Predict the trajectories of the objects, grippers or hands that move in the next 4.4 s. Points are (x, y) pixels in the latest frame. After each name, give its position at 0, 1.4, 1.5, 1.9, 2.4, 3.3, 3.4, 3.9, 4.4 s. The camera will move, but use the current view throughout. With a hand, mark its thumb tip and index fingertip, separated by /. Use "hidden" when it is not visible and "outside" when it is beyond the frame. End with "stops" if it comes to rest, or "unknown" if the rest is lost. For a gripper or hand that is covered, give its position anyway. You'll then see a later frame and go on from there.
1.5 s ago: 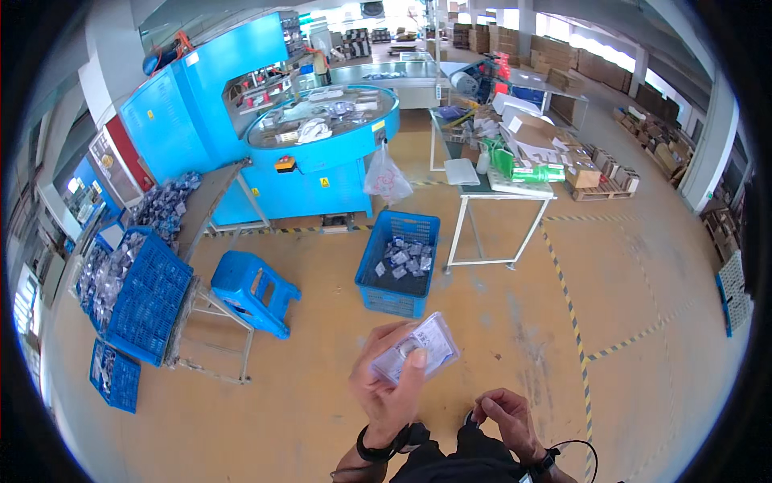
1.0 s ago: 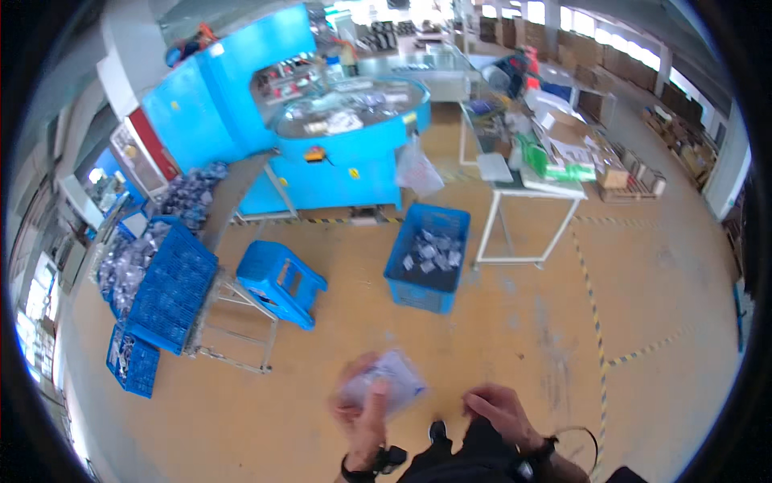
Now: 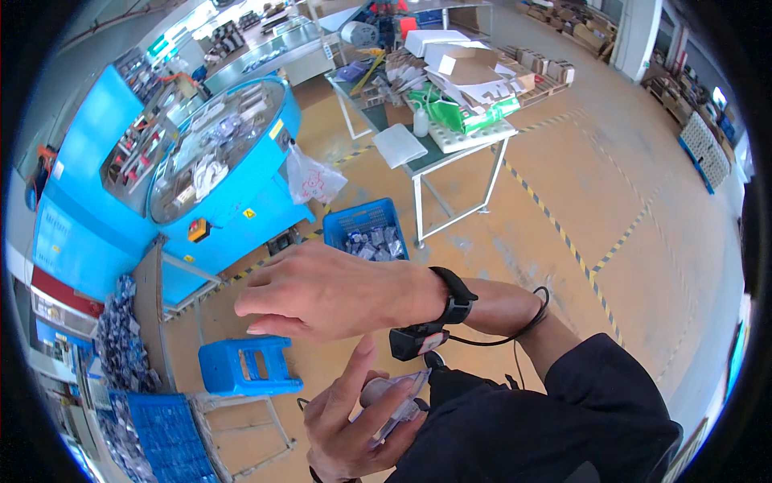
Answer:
clear blister pack with blue and white card: (396, 401) (179, 280) (178, 256) (175, 232) (163, 236) (156, 212) (156, 210) (176, 208) (181, 199)
left hand: (408, 406)/(407, 382) (165, 273)/(170, 269) (166, 249)/(170, 249) (163, 230)/(167, 232) (161, 234)/(165, 236) (151, 208)/(155, 202) (151, 205)/(154, 197) (168, 208)/(174, 185) (166, 195)/(186, 182)
right hand: (261, 334)/(265, 311) (196, 282)/(198, 289) (192, 254)/(195, 263) (184, 223)/(188, 231) (186, 223)/(190, 227) (163, 207)/(168, 206) (166, 208)/(170, 206) (192, 212)/(196, 211) (192, 220)/(196, 222)

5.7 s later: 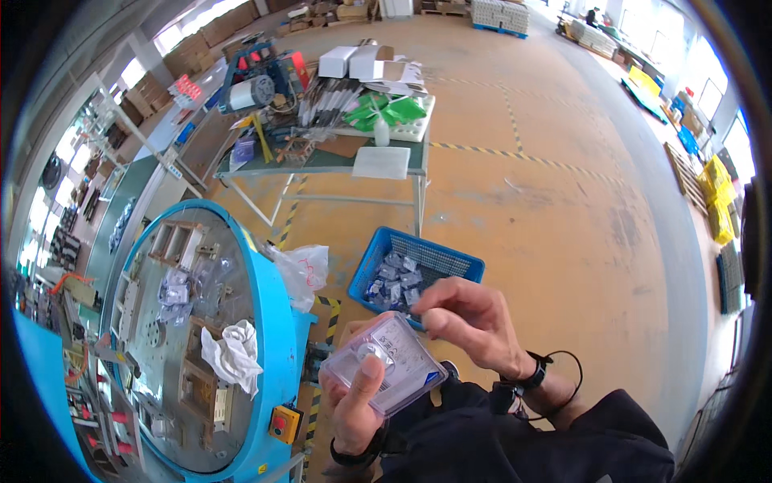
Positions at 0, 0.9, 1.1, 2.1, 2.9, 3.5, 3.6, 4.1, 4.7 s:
clear blister pack with blue and white card: (384, 365) (381, 361) (374, 362) (384, 341) outside outside outside outside (220, 481)
left hand: (371, 363)/(372, 317) (349, 360)/(355, 314) (350, 362)/(355, 314) (405, 346)/(379, 300) outside outside outside outside/(208, 479) outside/(213, 477)
right hand: (428, 317)/(419, 317) (433, 352)/(429, 355) (432, 356)/(432, 360) (444, 319)/(445, 326) outside (278, 453)/(271, 448) (258, 458)/(252, 451) (248, 450)/(252, 447) (244, 453)/(242, 450)

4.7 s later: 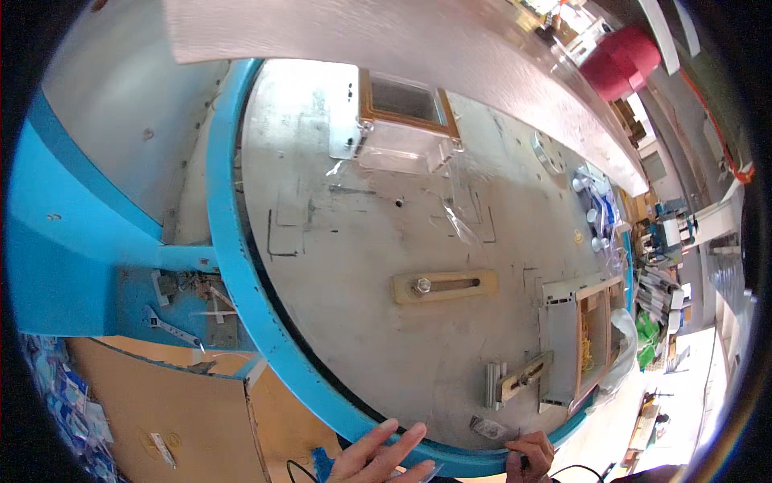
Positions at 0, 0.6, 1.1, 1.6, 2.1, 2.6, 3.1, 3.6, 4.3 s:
clear blister pack with blue and white card: (422, 473) outside outside hidden hidden hidden hidden hidden (650, 478)
left hand: outside/(435, 466) outside/(430, 471) outside unknown
right hand: (514, 451)/(511, 443) (507, 456)/(506, 447) outside outside outside outside outside outside (635, 478)/(631, 477)

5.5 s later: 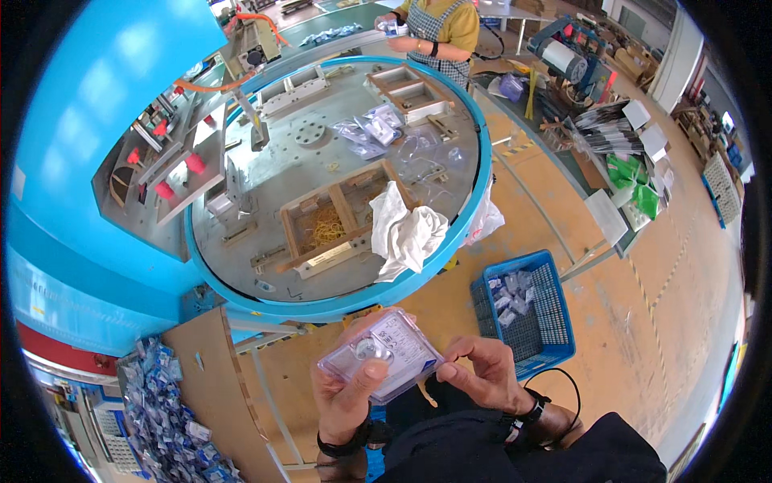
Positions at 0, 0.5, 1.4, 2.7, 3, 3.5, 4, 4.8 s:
clear blister pack with blue and white card: (380, 356) (399, 360) (374, 362) (389, 366) (393, 364) (386, 358) (399, 300) (358, 292)
left hand: (379, 366)/(375, 314) (403, 363)/(406, 325) (351, 359)/(361, 323) (413, 379)/(395, 332) (416, 375)/(398, 330) (387, 351)/(377, 321) (349, 363)/(340, 345) (316, 303)/(316, 287)
right hand: (442, 368)/(443, 367) (433, 324)/(432, 322) (436, 372)/(429, 366) (434, 364)/(431, 357) (433, 365)/(429, 359) (421, 368)/(420, 360) (425, 297)/(427, 296) (380, 296)/(383, 293)

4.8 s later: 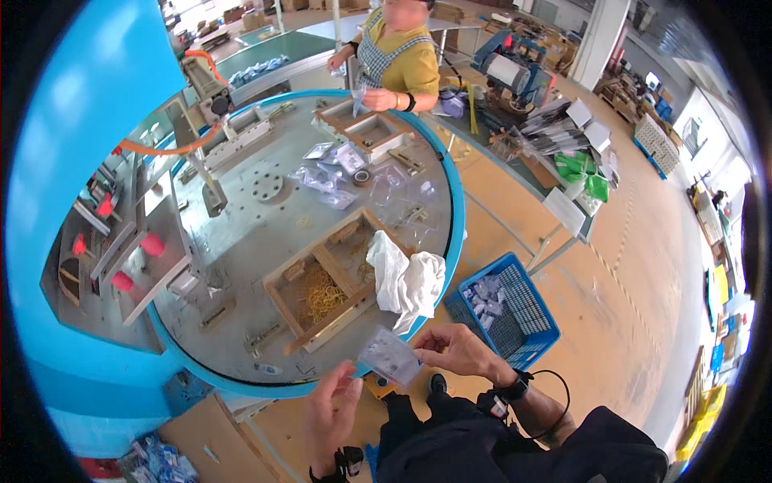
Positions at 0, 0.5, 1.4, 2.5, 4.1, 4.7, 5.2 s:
clear blister pack with blue and white card: (391, 356) (393, 307) (375, 233) (371, 226) (358, 192) stops
left hand: (358, 383)/(347, 365) (345, 367)/(331, 349) (384, 329)/(363, 327) (387, 320)/(368, 318) (389, 350)/(367, 338) (381, 363)/(365, 349) (400, 290)/(381, 285)
right hand: (417, 354)/(415, 349) (418, 301)/(416, 299) (395, 219)/(393, 224) (392, 213)/(389, 217) (383, 201)/(381, 198) (434, 319)/(436, 318) (416, 166)/(414, 167)

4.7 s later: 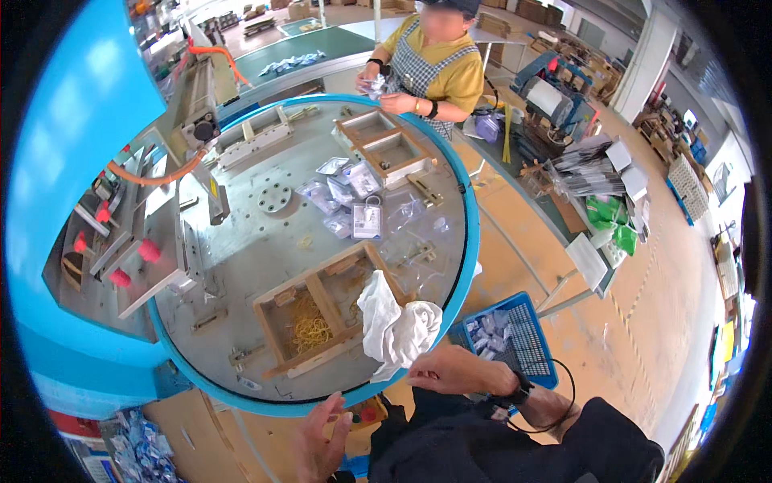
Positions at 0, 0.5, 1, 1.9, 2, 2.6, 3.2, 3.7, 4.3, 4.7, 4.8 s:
clear blister pack with blue and white card: hidden (386, 82) (387, 84) (436, 66) (442, 64) (528, 80) (582, 116) (586, 116) (464, 120) (458, 82) (454, 83)
left hand: (349, 413)/(339, 393) (379, 350)/(364, 337) (410, 290)/(390, 285) (429, 137)/(422, 144) (433, 133)/(429, 143) (481, 155)/(480, 172) (520, 190)/(514, 203) (524, 197)/(525, 204) (484, 186)/(475, 173) (444, 134)/(438, 134) (439, 131)/(431, 134)
right hand: (413, 380)/(417, 376) (430, 203)/(429, 203) (388, 111)/(390, 97) (446, 128)/(442, 116) (453, 131)/(450, 119) (497, 168)/(507, 156) (529, 196)/(546, 184) (530, 206)/(544, 177) (458, 139)/(448, 149) (445, 132)/(438, 141) (443, 132)/(436, 140)

